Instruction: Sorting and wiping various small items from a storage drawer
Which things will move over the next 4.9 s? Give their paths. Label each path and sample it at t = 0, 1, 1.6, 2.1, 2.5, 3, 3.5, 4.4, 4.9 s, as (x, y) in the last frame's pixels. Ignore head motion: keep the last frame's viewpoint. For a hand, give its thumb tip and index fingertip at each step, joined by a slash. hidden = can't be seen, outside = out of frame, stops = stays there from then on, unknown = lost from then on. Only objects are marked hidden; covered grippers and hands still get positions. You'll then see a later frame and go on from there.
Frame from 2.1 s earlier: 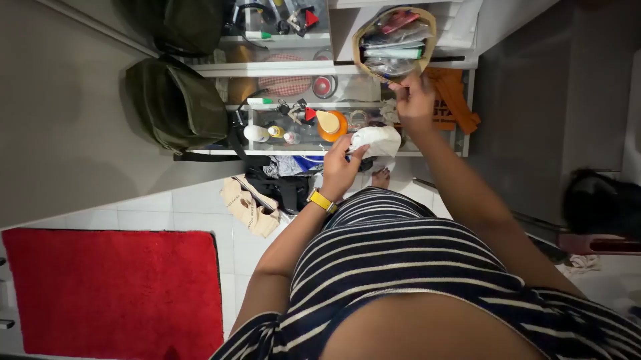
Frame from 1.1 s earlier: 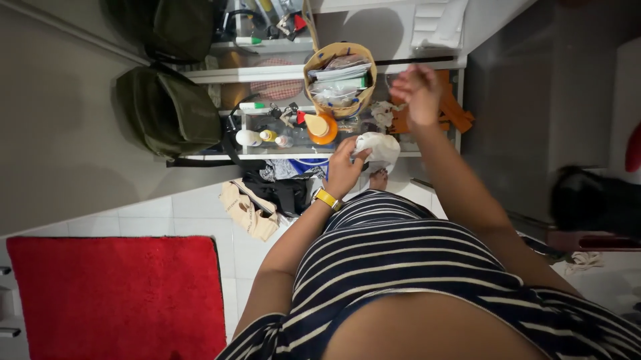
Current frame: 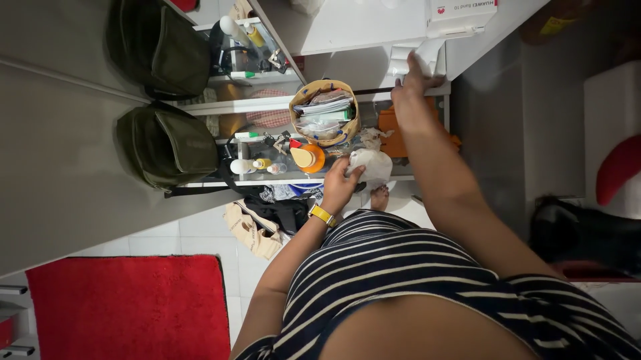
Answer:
crumpled white wipe: (371, 166) (368, 186) (380, 167) (407, 147) (428, 62) (428, 60) (432, 61) hidden hidden
white box with plastic insert: (416, 60) (399, 150) (395, 159) (380, 166) (389, 161) stops
left hand: (363, 167)/(356, 165) (362, 188)/(357, 185) (374, 174)/(368, 178) (410, 172)/(409, 159) (400, 177)/(402, 160) (387, 194)/(389, 178) (379, 205)/(383, 192) (373, 125)/(351, 99) (336, 147)/(343, 138)
right hand: (413, 52)/(443, 79) (411, 152)/(418, 135) (399, 161)/(425, 136) (419, 147)/(414, 136) (427, 76)/(430, 60) (421, 88)/(416, 64) (409, 80)/(423, 63) (403, 50)/(417, 45) (402, 45)/(417, 40)

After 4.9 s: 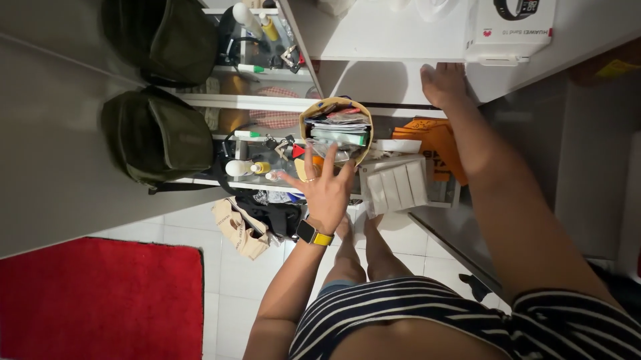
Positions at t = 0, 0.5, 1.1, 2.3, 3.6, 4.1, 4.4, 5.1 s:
brown paper bag filled with packets: (337, 132) (338, 151) (335, 157) (332, 157) (329, 154) stops
left hand: (342, 171)/(351, 164) (345, 187)/(342, 181) (343, 192)/(340, 188) (343, 192)/(337, 188) (340, 189)/(338, 185) (345, 186)/(341, 183) (344, 187)/(341, 185) (342, 193)/(336, 191)
right hand: (424, 66)/(441, 62) (400, 66)/(401, 66) (331, 86)/(336, 88) (438, 113)/(435, 79) (384, 76)/(382, 77) (438, 84)/(440, 72) (434, 101)/(437, 79) (460, 90)/(465, 73)

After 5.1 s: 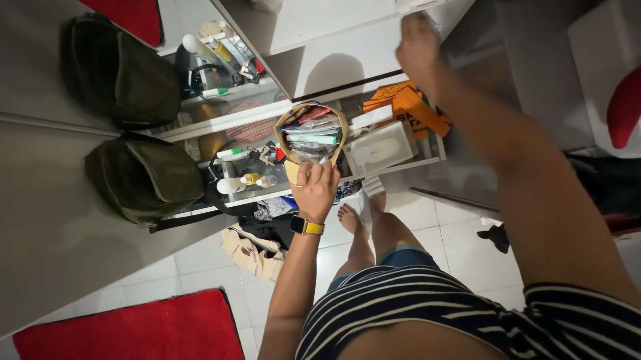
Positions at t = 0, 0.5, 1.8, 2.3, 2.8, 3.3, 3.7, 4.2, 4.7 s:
crumpled white wipe: hidden hidden (305, 75) (402, 43) hidden hidden hidden (399, 39) hidden
right hand: (412, 41)/(411, 23) (413, 42)/(410, 29) (312, 85)/(307, 84) (401, 59)/(402, 47) (379, 46)/(378, 44) (352, 59)/(354, 59) (373, 56)/(374, 39) (394, 47)/(402, 31) (343, 49)/(344, 37)

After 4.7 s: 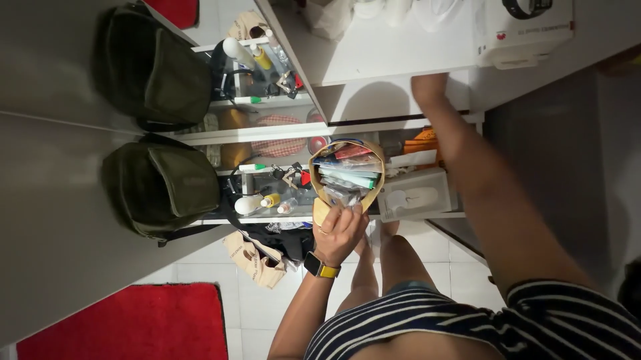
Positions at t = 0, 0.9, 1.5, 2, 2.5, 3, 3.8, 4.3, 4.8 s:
crumpled white wipe: hidden hidden (407, 88) (353, 83) hidden hidden (341, 101) (428, 101) (407, 107)
right hand: (397, 80)/(400, 67) (319, 104)/(322, 104) (411, 106)/(397, 93) (350, 87)/(355, 90) (326, 63)/(329, 67) (427, 72)/(435, 61) (347, 115)/(343, 112) (423, 121)/(424, 104) (403, 128)/(399, 113)

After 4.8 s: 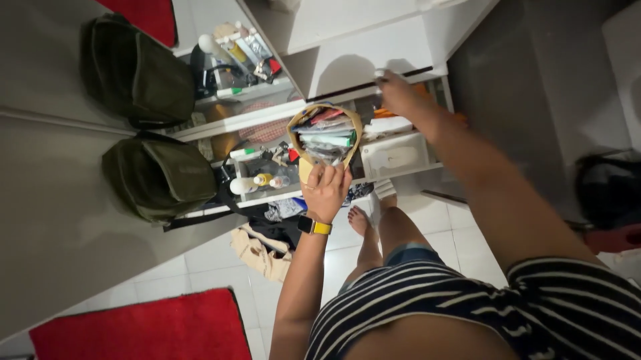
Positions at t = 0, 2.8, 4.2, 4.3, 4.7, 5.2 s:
crumpled white wipe: (380, 75) outside (492, 17) (490, 19) (372, 135) (362, 163)
left hand: (344, 168)/(341, 167) (347, 167)/(343, 171) (347, 173)/(342, 173) (345, 173)/(342, 167) (324, 178)/(336, 162) (333, 187)/(290, 176)
right hand: (379, 96)/(374, 82) outside unknown

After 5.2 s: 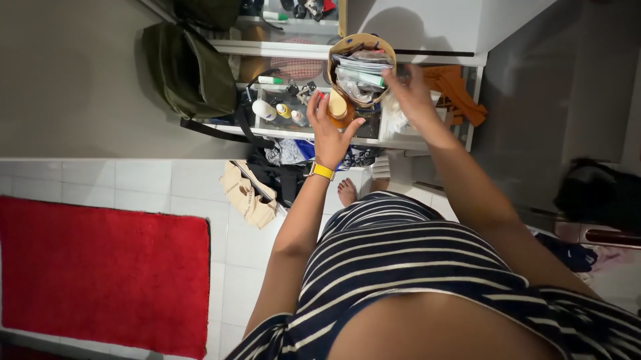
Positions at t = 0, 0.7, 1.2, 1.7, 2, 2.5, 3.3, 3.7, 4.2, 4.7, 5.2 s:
brown paper bag filled with packets: (362, 70) (408, 54) (416, 55) (432, 55) (432, 61) (449, 54) (407, 33) (381, 11) (375, 10) outside outside
crumpled white wipe: (394, 108) (457, 80) (511, 76) (409, 127) (477, 128) (453, 100) (426, 69) (403, 29) (405, 21) (392, 86) (374, 132)
left hand: (361, 120)/(326, 96) (382, 117)/(331, 65) (415, 90)/(387, 46) (431, 98)/(411, 56) (412, 117)/(387, 55) (424, 83)/(406, 32) (379, 48)/(360, 49) (365, 14)/(352, 21) (368, 10)/(359, 17) (391, 54)/(400, 57) (375, 106)/(381, 107)
right hand: (385, 73)/(404, 64) (459, 38)/(462, 32) (547, 24)/(543, 24) (474, 71)/(453, 79) (510, 81)/(488, 82) (494, 48)/(472, 57) (433, 29)/(429, 37) outside/(413, 1) (397, 1)/(410, 2) (397, 39)/(398, 36) outside

